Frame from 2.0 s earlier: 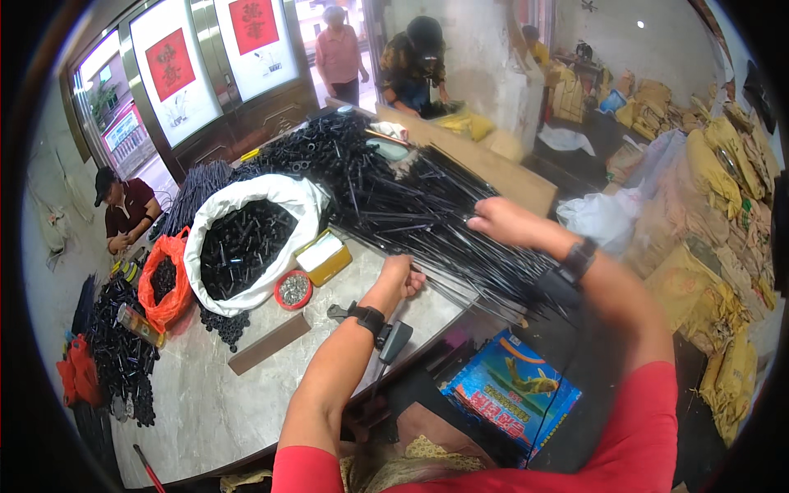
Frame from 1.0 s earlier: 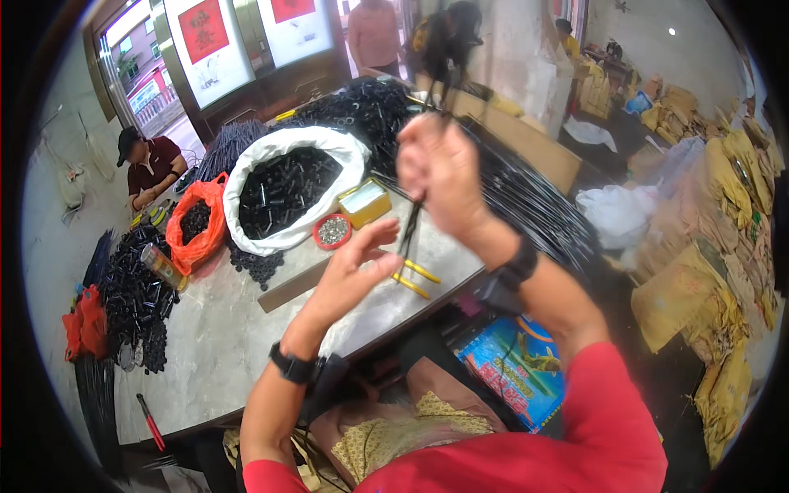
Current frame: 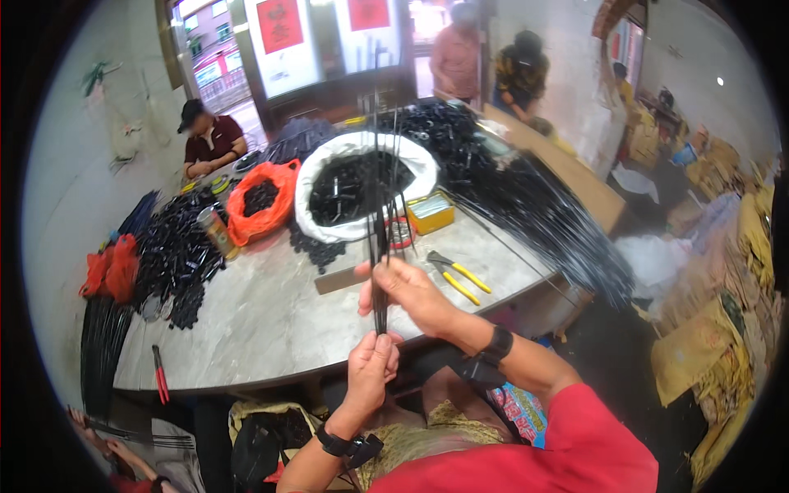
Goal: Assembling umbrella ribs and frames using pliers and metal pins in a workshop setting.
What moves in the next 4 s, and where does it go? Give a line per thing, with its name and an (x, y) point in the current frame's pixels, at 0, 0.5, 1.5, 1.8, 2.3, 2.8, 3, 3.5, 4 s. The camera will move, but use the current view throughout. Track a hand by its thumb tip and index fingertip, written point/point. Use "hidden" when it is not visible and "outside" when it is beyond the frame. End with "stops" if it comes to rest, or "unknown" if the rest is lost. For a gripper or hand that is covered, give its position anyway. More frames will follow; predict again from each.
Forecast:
bundle of black umbrella ribs: (380, 240) (370, 272) (349, 284) (331, 283) (351, 290) (368, 296) (368, 295) (383, 302) (391, 302)
left hand: (386, 335)/(399, 341) (384, 336)/(397, 331) (359, 341)/(371, 344) (348, 336)/(358, 342) (357, 341)/(371, 345) (369, 360)/(390, 361) (374, 356)/(388, 347) (385, 365)/(392, 353) (383, 370)/(384, 346)
right hand: (379, 267)/(360, 274) (368, 276)/(354, 260) (365, 277)/(369, 286) (401, 247)/(392, 254) (373, 268)/(374, 279) (365, 280)/(344, 278) (360, 299)/(341, 282) (370, 317)/(357, 302) (377, 311)/(366, 304)

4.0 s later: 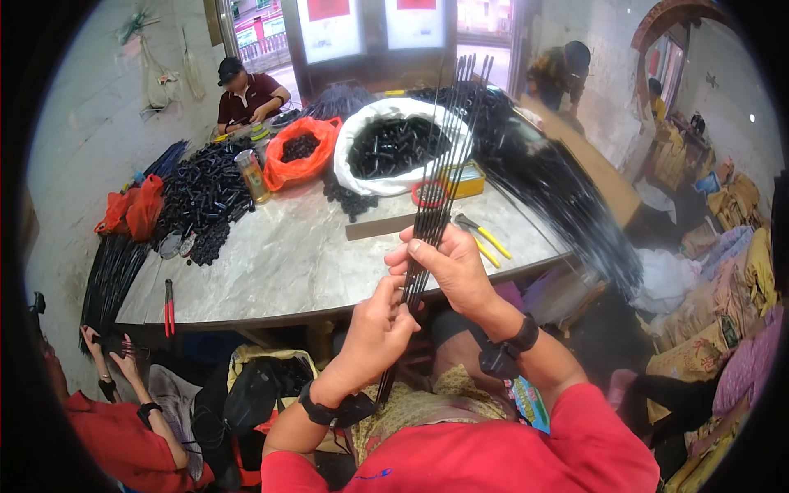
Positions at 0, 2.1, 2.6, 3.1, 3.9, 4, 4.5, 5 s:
bundle of black umbrella ribs: (428, 237) (407, 280) (405, 282) (401, 282) (396, 274) stops
left hand: (410, 304)/(413, 281) (412, 332)/(416, 330) (409, 326)/(414, 325) (400, 334)/(400, 329) (388, 245)/(373, 237) (385, 245)/(372, 237) (376, 241)/(369, 232) (376, 241)/(362, 226)
right hand: (415, 241)/(404, 237) (423, 287)/(407, 254) (398, 306)/(395, 298) (398, 310)/(396, 303) (405, 320)/(397, 304) stops

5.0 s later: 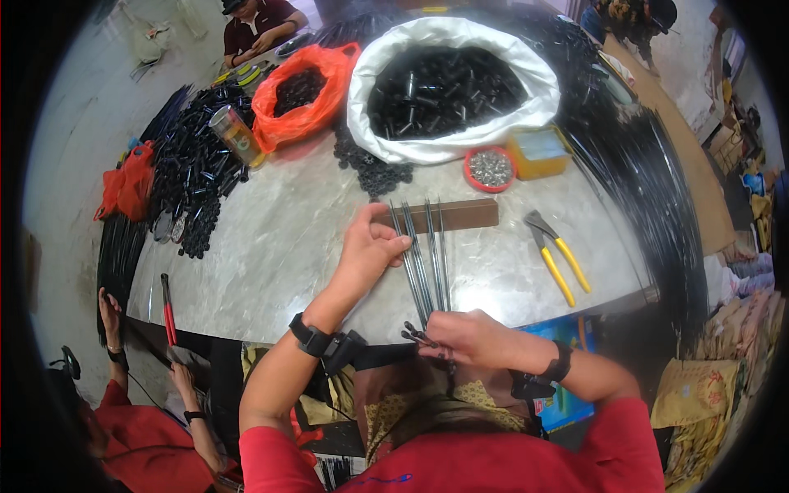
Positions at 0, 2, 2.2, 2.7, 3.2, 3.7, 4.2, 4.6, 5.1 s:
left hand: (407, 239)/(386, 209) (455, 324)/(471, 302) (453, 332)/(462, 322) (441, 346)/(447, 341) (427, 362)/(421, 352) (437, 342)/(442, 334) (449, 333)/(451, 324) (449, 358)/(455, 350) (441, 343)/(453, 336)
right hand: (438, 359)/(432, 342) (425, 349)/(427, 332) (424, 346)/(432, 329) (431, 351)/(418, 328) (436, 356)/(421, 324) (439, 295)/(429, 287) (469, 360)/(433, 317) (429, 353)/(428, 328) (517, 202)/(516, 192)

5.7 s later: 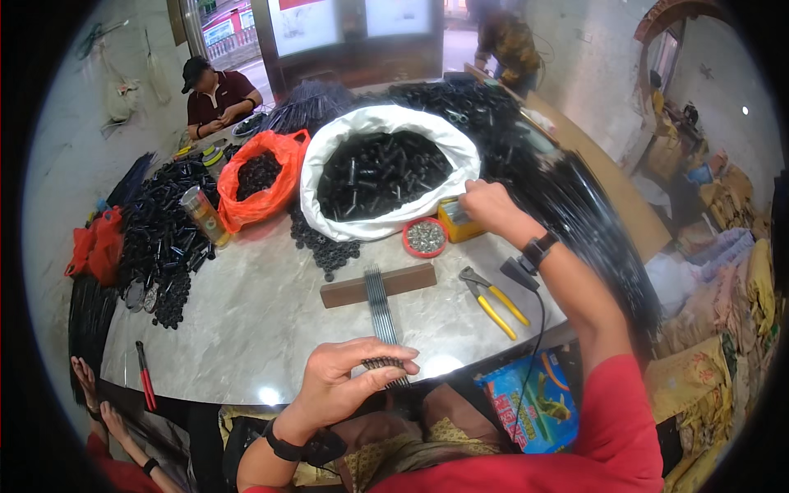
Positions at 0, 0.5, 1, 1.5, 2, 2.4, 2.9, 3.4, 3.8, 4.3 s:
bundle of black umbrella ribs: (386, 335) (386, 355) (388, 363) stops
thin metal wire: hidden (449, 226) (425, 348) (424, 344) (422, 342) (422, 341) (418, 339) (411, 339) (413, 346) (411, 347)
left hand: (398, 372)/(409, 357) (394, 354)/(401, 343) (398, 352)/(404, 338) (399, 352)/(405, 338) (397, 351)/(403, 337) (398, 351)/(405, 335) (397, 351)/(404, 331) (399, 350)/(406, 330) (405, 357)/(416, 342) (410, 362)/(417, 351)
right hand: (471, 205)/(470, 204) (463, 231)/(465, 229) (452, 352)/(437, 341) (453, 350)/(439, 338) (450, 350)/(436, 339) (450, 347)/(436, 338) (443, 345)/(424, 335) (433, 346)/(418, 333) (431, 357)/(407, 339) (427, 356)/(403, 344)

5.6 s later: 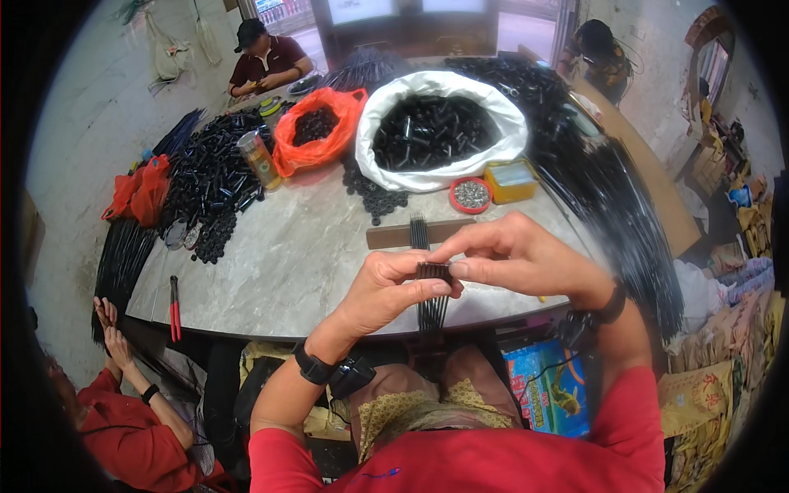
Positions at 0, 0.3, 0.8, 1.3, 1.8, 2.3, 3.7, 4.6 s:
thin metal wire: (441, 264) (438, 269) (432, 278) (453, 316) (476, 376) (399, 386) (421, 398) (422, 418)
right hand: (458, 274)/(434, 264) (459, 281)/(441, 264) (433, 317)/(450, 263) (427, 287)/(421, 275) (418, 293)/(424, 273) (421, 278)/(421, 258) (456, 217)/(456, 213) (460, 220)/(457, 219)

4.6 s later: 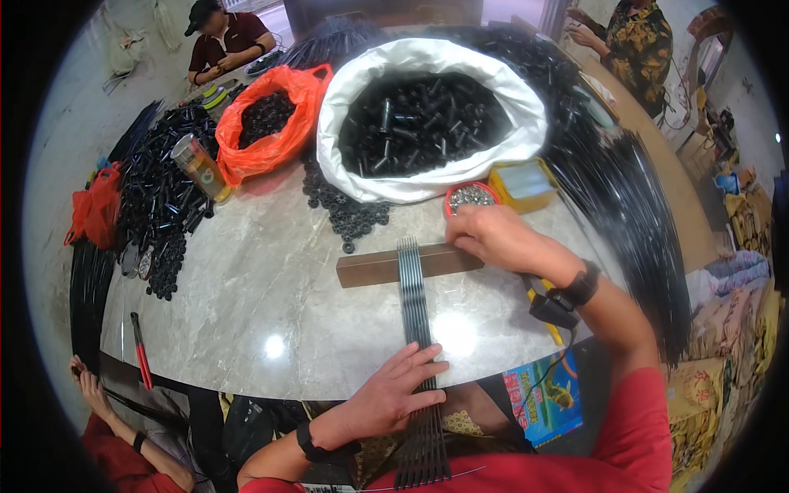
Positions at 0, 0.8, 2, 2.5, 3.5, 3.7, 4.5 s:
bundle of black umbrella ribs: (418, 345) (417, 343) (417, 340) (418, 338) stops
thin metal wire: (425, 482) (423, 483) (402, 452) (402, 435) (388, 410) (380, 415) (388, 411)
thin metal wire: (436, 244) (436, 243) (429, 243) (426, 243) (420, 243) hidden hidden
right hand: (461, 243)/(457, 240) (460, 243)/(456, 241) (455, 241)/(452, 239) (457, 241)/(451, 240) (438, 245)/(440, 239) (492, 202)/(489, 198) (540, 175)/(535, 168)

